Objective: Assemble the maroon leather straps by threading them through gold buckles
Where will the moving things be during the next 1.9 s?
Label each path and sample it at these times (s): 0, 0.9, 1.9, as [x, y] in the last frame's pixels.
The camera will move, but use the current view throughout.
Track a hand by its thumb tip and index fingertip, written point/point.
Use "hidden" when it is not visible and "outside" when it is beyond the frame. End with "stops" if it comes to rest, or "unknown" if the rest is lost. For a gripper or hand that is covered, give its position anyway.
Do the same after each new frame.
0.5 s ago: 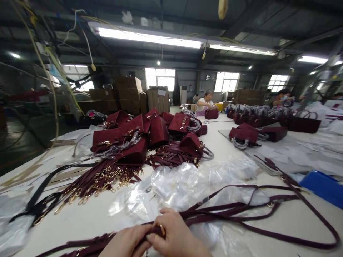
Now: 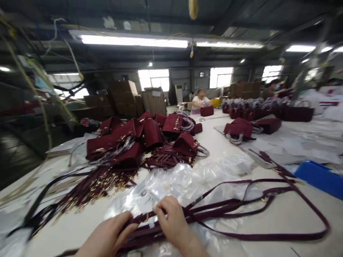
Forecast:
maroon leather strap with gold buckle: [147, 216] [122, 256] [134, 239]
left hand: [136, 220]/[130, 228] [120, 256]/outside [129, 202]/[124, 207]
right hand: [158, 205]/[159, 213] outside [136, 241]/outside

